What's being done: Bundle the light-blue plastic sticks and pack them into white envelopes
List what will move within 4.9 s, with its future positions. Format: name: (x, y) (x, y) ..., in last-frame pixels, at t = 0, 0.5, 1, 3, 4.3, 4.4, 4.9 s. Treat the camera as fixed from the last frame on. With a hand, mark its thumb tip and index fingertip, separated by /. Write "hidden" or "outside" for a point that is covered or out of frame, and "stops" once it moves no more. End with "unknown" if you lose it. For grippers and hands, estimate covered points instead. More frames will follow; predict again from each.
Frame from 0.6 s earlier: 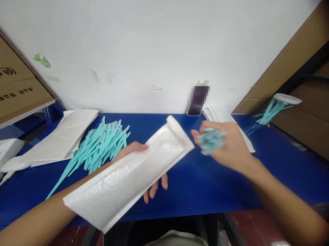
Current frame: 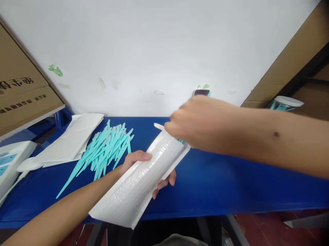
white padded envelope: (143, 178) (132, 162) hidden (247, 136) (243, 135) stops
bundle of light-blue plastic sticks: (182, 141) (159, 121) hidden hidden hidden hidden hidden
loose pile of light-blue plastic sticks: (107, 148) (107, 148) (107, 148) (108, 150) (120, 153) (122, 152) (123, 149)
left hand: (149, 156)/(177, 168) (117, 146)/(163, 148) (132, 129)/(154, 130) (113, 129)/(111, 130) (129, 132)/(128, 126) (132, 132)/(132, 126) (130, 134)/(121, 142)
right hand: (174, 131)/(185, 137) (171, 84)/(177, 94) (178, 89)/(190, 111) (242, 124)/(238, 121) (134, 161)/(125, 149) (136, 159)/(129, 148) (165, 153)/(158, 149)

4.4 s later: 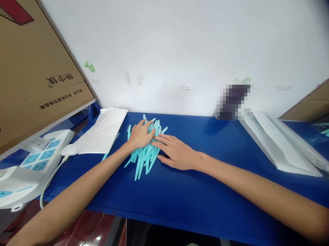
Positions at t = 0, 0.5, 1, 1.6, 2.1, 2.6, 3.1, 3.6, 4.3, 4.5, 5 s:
bundle of light-blue plastic sticks: hidden hidden hidden (171, 153) (198, 156) (201, 158) (194, 148) (201, 149) (205, 153) (203, 154) (201, 156)
loose pile of light-blue plastic sticks: (145, 148) (149, 146) (150, 146) (141, 141) (146, 139) stops
left hand: (154, 129)/(153, 122) (156, 131)/(146, 139) (152, 131)/(143, 137) (161, 145)/(163, 144) (170, 158)/(175, 163) (192, 164)/(194, 160) (182, 149)/(197, 136) (189, 158)/(192, 147) (197, 162)/(198, 152) (198, 161)/(197, 150) (201, 161)/(200, 147)
right hand: (159, 158)/(151, 145) (190, 155)/(181, 150) (174, 148)/(158, 144) (181, 152)/(168, 150) (213, 149)/(200, 143) (197, 168)/(197, 144) (205, 164)/(195, 152) (211, 151)/(205, 143) (219, 160)/(211, 147) (218, 158)/(211, 141) (203, 158)/(206, 154)

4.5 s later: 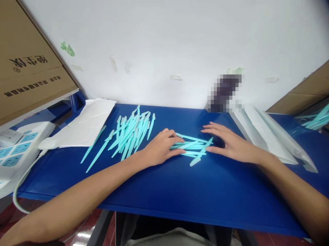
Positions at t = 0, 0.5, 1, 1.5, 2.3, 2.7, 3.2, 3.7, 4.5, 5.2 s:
bundle of light-blue plastic sticks: (191, 146) (188, 148) (187, 152) (180, 146) (183, 147) (186, 146) (186, 149) (185, 150) (185, 153) (184, 154)
left hand: (185, 153)/(185, 142) (188, 152)/(188, 139) (189, 160)/(184, 143) (171, 143)/(159, 151) (174, 147)/(175, 138) (184, 165)/(186, 153) (181, 164)/(181, 158) (179, 166)/(182, 161) (175, 167)/(184, 155) (176, 164)/(181, 139)
right hand: (205, 150)/(200, 133) (191, 150)/(194, 146) (189, 161)/(185, 141) (198, 145)/(190, 138) (194, 160)/(184, 140) (195, 157)/(195, 156) (197, 154)/(189, 152) (197, 161)/(188, 159) (196, 161)/(188, 157) (198, 154)/(187, 147)

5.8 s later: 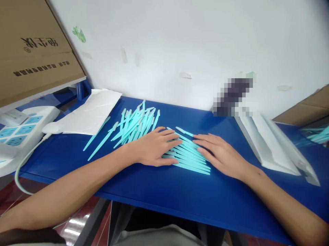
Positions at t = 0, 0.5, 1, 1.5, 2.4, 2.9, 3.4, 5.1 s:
bundle of light-blue plastic sticks: (187, 152) (186, 153) (185, 151) (183, 153) (182, 155) (185, 155) (183, 146) hidden
left hand: (179, 163)/(183, 143) (180, 170)/(187, 137) (176, 160)/(185, 135) (176, 154)/(185, 135) (177, 145)/(182, 137) (178, 176)/(187, 135) (179, 149)/(175, 145) (247, 86)/(256, 113)
right hand: (200, 150)/(192, 142) (195, 158)/(189, 141) (195, 171)/(183, 155) (193, 172)/(181, 155) (193, 162)/(184, 148) (188, 175)/(184, 140) (187, 149)/(185, 148) unknown

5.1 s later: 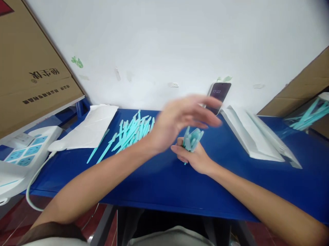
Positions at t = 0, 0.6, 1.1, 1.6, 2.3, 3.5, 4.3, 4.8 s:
white padded envelope: (88, 128) (96, 124) (157, 143) (147, 172) (151, 182) hidden (309, 79) (242, 130)
bundle of light-blue plastic sticks: hidden (189, 143) (213, 140) (212, 134) (190, 151) hidden hidden hidden
left hand: (200, 99)/(215, 116) (114, 120)/(104, 109) (157, 154)/(165, 131) (162, 152)/(181, 147) (144, 172)/(176, 200) (161, 135)/(177, 139) (171, 151)/(183, 157) (174, 166)/(180, 170)

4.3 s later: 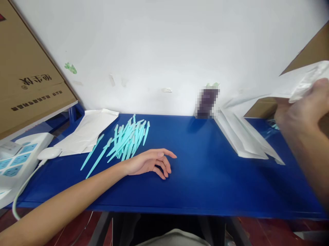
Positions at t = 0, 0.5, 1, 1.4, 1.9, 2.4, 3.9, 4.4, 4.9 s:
white padded envelope: (280, 87) (229, 131) stops
bundle of light-blue plastic sticks: hidden hidden hidden (136, 138) (167, 147) (181, 144) (183, 149) stops
left hand: (165, 153)/(177, 159) (168, 168)/(175, 171) (118, 124)/(116, 131) (109, 123)/(99, 135) (144, 144)/(138, 150) (172, 156)/(171, 155) (177, 158)/(181, 145) (176, 158)/(180, 147) (172, 150)/(175, 144)
right hand: (309, 87)/(310, 95) (255, 135)/(262, 125) (177, 139)/(185, 142) (131, 153)/(129, 140) (168, 157)/(163, 151) (187, 152)/(179, 139) (193, 139)/(195, 145) (194, 142)/(194, 147) (194, 136)/(199, 142)

